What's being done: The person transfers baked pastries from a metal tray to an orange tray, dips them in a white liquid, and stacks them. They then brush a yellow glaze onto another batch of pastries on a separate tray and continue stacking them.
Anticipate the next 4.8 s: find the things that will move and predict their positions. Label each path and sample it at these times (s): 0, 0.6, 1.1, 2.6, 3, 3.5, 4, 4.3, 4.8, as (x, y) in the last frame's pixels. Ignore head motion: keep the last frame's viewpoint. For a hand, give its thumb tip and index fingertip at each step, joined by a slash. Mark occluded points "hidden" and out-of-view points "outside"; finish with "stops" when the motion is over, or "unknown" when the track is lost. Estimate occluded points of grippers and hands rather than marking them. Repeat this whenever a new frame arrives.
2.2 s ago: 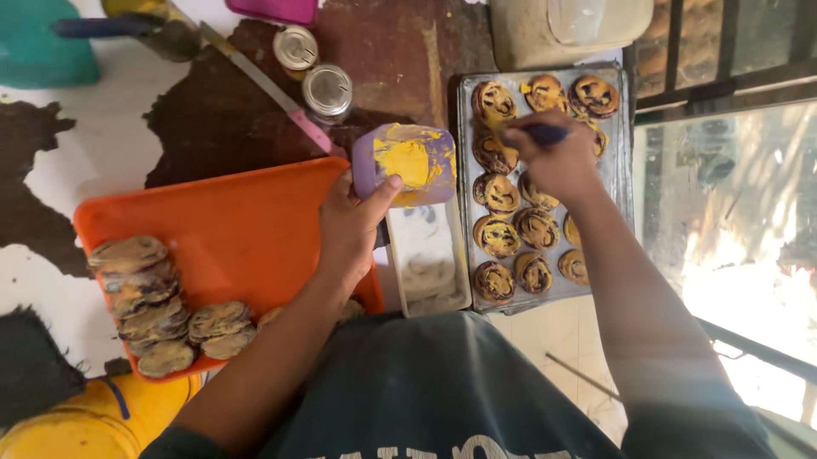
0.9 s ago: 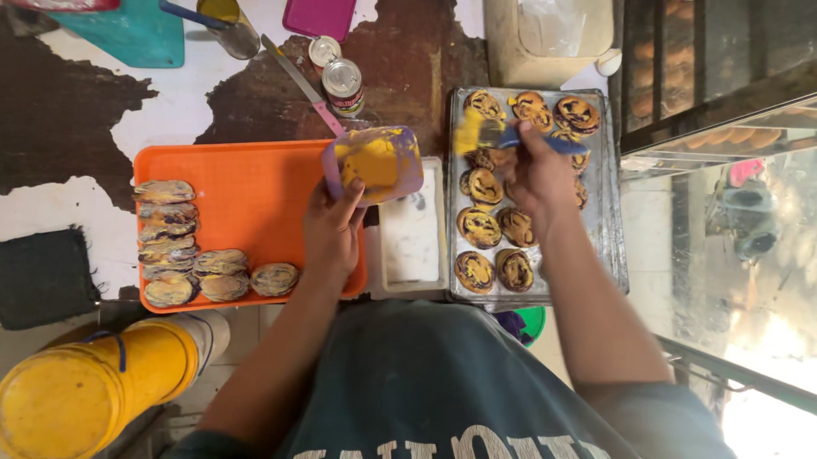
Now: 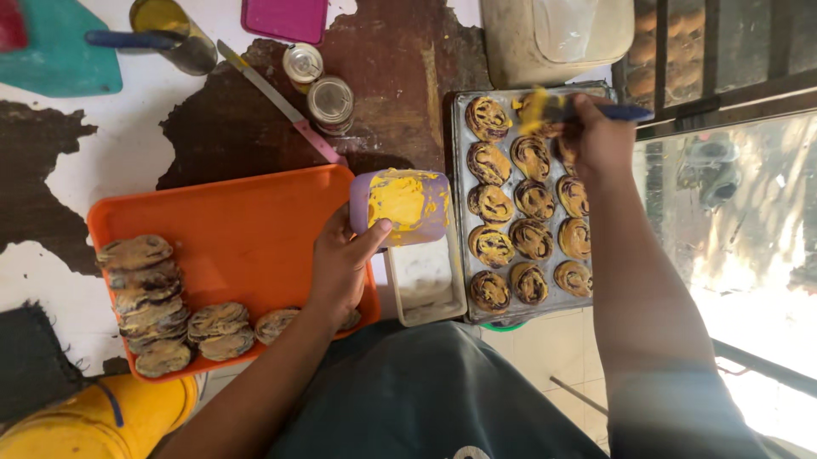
purple tub of yellow spread: (400, 207) (404, 200) (407, 202) (456, 258) (473, 290) (466, 302) (359, 269) (315, 243) (363, 242)
blue-handled pastry brush: (581, 111) (546, 85) (588, 119) (638, 108) (626, 162) (600, 177) (518, 121) (548, 111) (541, 187)
left hand: (385, 222)/(381, 198) (391, 217)/(384, 192) (391, 218)/(384, 191) (438, 293)/(420, 261) (455, 323)/(445, 302) (449, 338)/(429, 302) (334, 296)/(331, 270) (300, 270)/(302, 243) (338, 266)/(337, 237)
right hand: (572, 100)/(570, 103) (538, 81)/(545, 82) (586, 104)/(596, 109) (631, 106)/(644, 102) (625, 159)/(628, 152) (589, 181)/(590, 175) (501, 122)/(504, 116) (537, 109)/(557, 115) (528, 188)/(530, 185)

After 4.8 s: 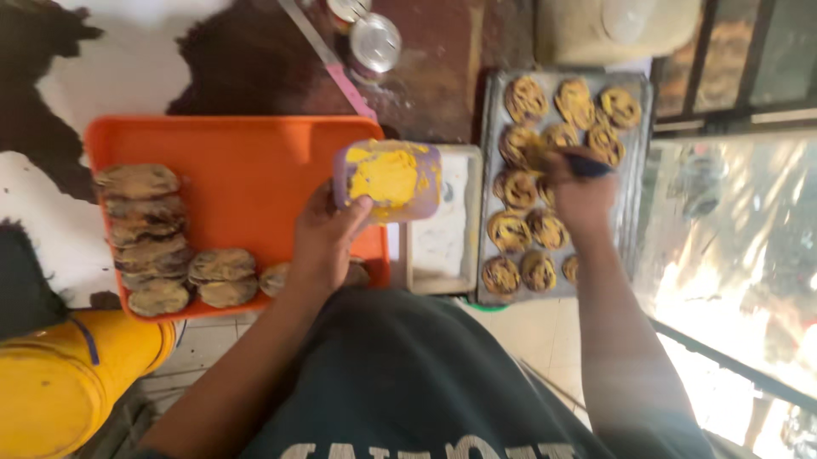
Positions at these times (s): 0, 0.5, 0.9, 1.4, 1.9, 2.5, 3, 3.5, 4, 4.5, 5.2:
purple tub of yellow spread: (388, 181) (450, 227) (470, 245) (447, 278) (464, 281) (424, 259) (396, 144) (423, 75) (460, 79) stops
blue-handled pastry brush: (566, 161) (554, 230) (546, 283) (609, 234) (568, 232) (543, 208) (439, 145) hidden hidden hidden hidden
left hand: (361, 199)/(360, 173) (436, 254)/(425, 229) (454, 276)/(449, 262) (434, 319)/(428, 292) (451, 319)/(444, 294) (416, 289)/(403, 267) (366, 160)/(370, 154) (434, 72)/(426, 70) (299, 239)/(298, 226) (305, 368)/(305, 351) (494, 324)/(485, 288)
right hand: (553, 160)/(555, 158) (556, 235)/(555, 233) (552, 290)/(550, 282) (610, 245)/(609, 241) (589, 239)/(586, 235) (539, 239)/(536, 226) (509, 211)/(528, 174) (513, 272)/(526, 254) (421, 279)/(424, 273) (414, 306)/(414, 289) (572, 301)/(599, 283)

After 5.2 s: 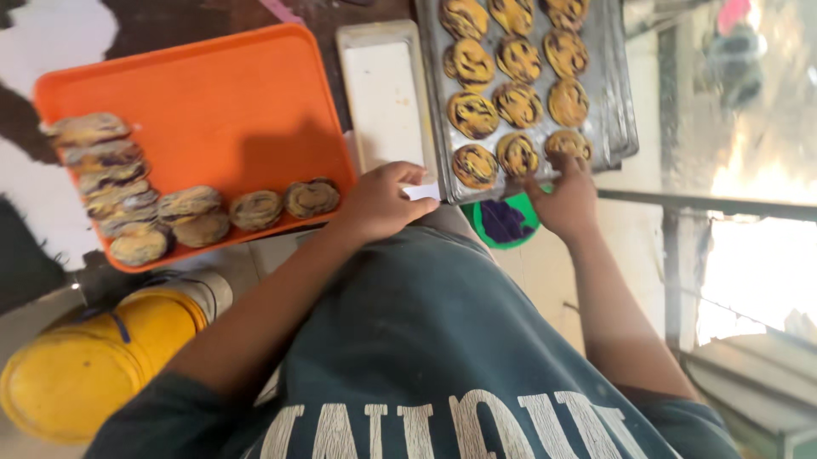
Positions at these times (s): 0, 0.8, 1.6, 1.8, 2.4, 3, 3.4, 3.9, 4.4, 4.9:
round swirl pastry: (475, 166) (476, 182) (375, 64) (389, 58) (395, 62) (396, 104) (342, 107) (174, 165) outside (47, 85)
round swirl pastry: (517, 154) (510, 164) (387, 136) (387, 142) (393, 142) (420, 102) (410, 71) (172, 99) (58, 100) (64, 106)
left hand: (431, 205)/(420, 175) (489, 190)/(473, 169) (364, 100)/(369, 83) (383, 81)/(387, 77) (384, 74)/(391, 66) (388, 102)/(394, 110) (329, 124)/(329, 120) (132, 182)/(128, 172) outside (3, 112)/(19, 113)
right hand: (527, 179)/(553, 153) (509, 180)/(530, 151) (400, 168)/(384, 136) (388, 153)/(392, 122) (378, 151)/(391, 130) (422, 102)/(430, 80) (404, 88)/(411, 63) (164, 91)/(163, 73) (49, 96)/(66, 94) outside/(8, 68)

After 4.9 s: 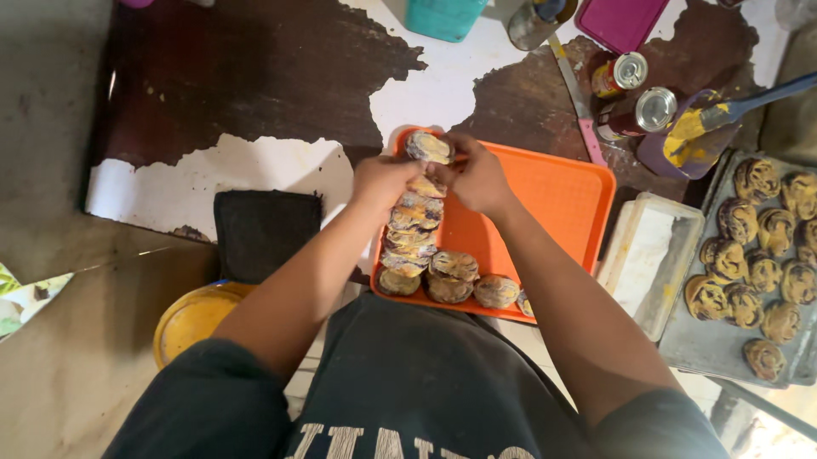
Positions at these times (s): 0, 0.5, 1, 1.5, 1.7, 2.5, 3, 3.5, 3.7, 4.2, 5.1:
round swirl pastry: (430, 148) (428, 160) (454, 160) stops
round swirl pastry: (706, 297) (706, 297) (706, 297) (706, 297) (706, 297) (717, 317) (678, 292) (666, 270) (668, 262) (666, 276) (569, 271)
round swirl pastry: (763, 358) (763, 358) (763, 358) (763, 358) (763, 358) (755, 381) (734, 381) (652, 316) (656, 318) (690, 319) (736, 296)
left hand: (418, 167)/(415, 166) (415, 179)/(405, 175) (416, 185)/(383, 159) (625, 259)/(636, 222) (723, 305)/(741, 278) (765, 344)/(760, 314) (740, 322)/(721, 299) (689, 282)/(682, 279) (688, 285)/(683, 285) (705, 286)/(691, 283) (581, 281)/(597, 276)
right hand: (434, 169)/(446, 142) (437, 170)/(442, 150) (456, 180)/(476, 157) (675, 296)/(683, 282) (773, 362)/(794, 355) (784, 401)/(813, 388) (782, 410)/(776, 376) (677, 339)/(685, 317) (676, 337)/(680, 315) (710, 338)/(716, 333) (755, 305)/(757, 297)

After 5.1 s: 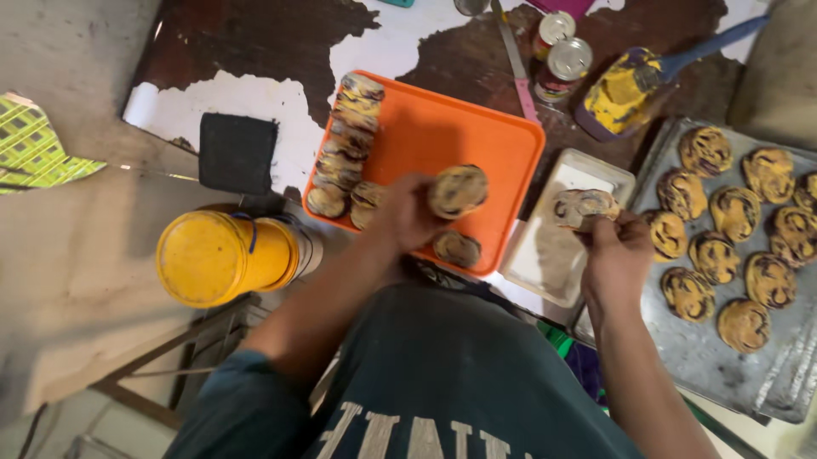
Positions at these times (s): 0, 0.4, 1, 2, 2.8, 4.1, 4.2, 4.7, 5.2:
round swirl pastry: (458, 191) (340, 113) (319, 82) (386, 79) (380, 76) (375, 64) stops
round swirl pastry: (585, 209) (421, 162) (398, 172) stops
round swirl pastry: (664, 235) (664, 235) (664, 235) (664, 235) (664, 235) (664, 235) (664, 235) (664, 235) (683, 256)
left hand: (430, 176)/(453, 178) (301, 103)/(322, 99) (276, 60)/(298, 62) (356, 91)/(348, 81) (363, 160)/(325, 113) (359, 98)/(345, 52) (363, 97)/(351, 56) (534, 174)/(531, 130) (683, 254)/(663, 223)
right hand: (597, 216)/(603, 210) (442, 153)/(444, 145) (373, 98)/(392, 76) (378, 98)/(401, 66) (376, 102)/(404, 71) (453, 180)/(488, 164) (487, 198)/(523, 184) (702, 317)/(731, 318) (688, 319)/(725, 318)

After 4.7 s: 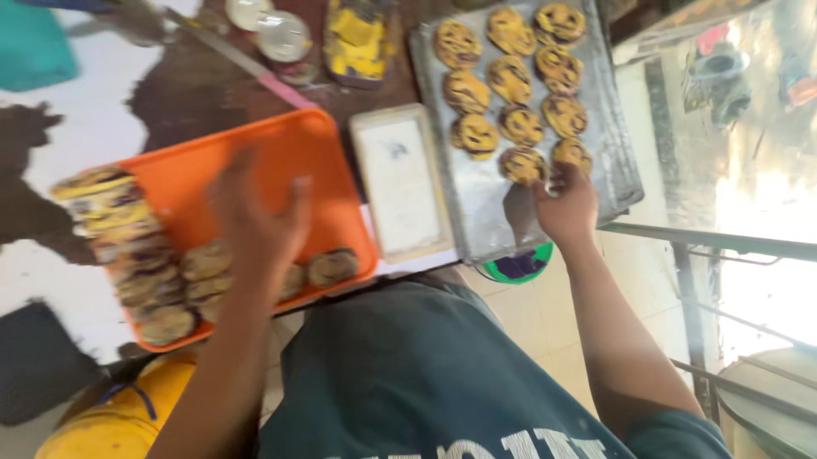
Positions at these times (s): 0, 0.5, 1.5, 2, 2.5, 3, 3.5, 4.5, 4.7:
round swirl pastry: (475, 135) (488, 135) (398, 136) (411, 148) (406, 153) (392, 175) (179, 238) (167, 275) (158, 282)
round swirl pastry: (522, 164) (530, 165) (410, 188) (403, 210) (425, 192) (412, 166) (332, 203) (115, 265) (155, 244)
left hand: (306, 185)/(264, 156) (488, 134)/(458, 120) (392, 154)/(393, 141) (396, 173)/(402, 170) (395, 156)/(393, 158) (388, 189)/(394, 190) (175, 266)/(181, 256) (118, 261)/(136, 253) (105, 261)/(127, 253)
right hand: (529, 180)/(550, 162) (527, 183)/(552, 159) (435, 221)/(419, 190) (410, 222)/(406, 204) (427, 201)/(436, 188) (418, 190)/(428, 175) (338, 206)/(334, 183) (146, 272)/(136, 235) (169, 243)/(167, 228)

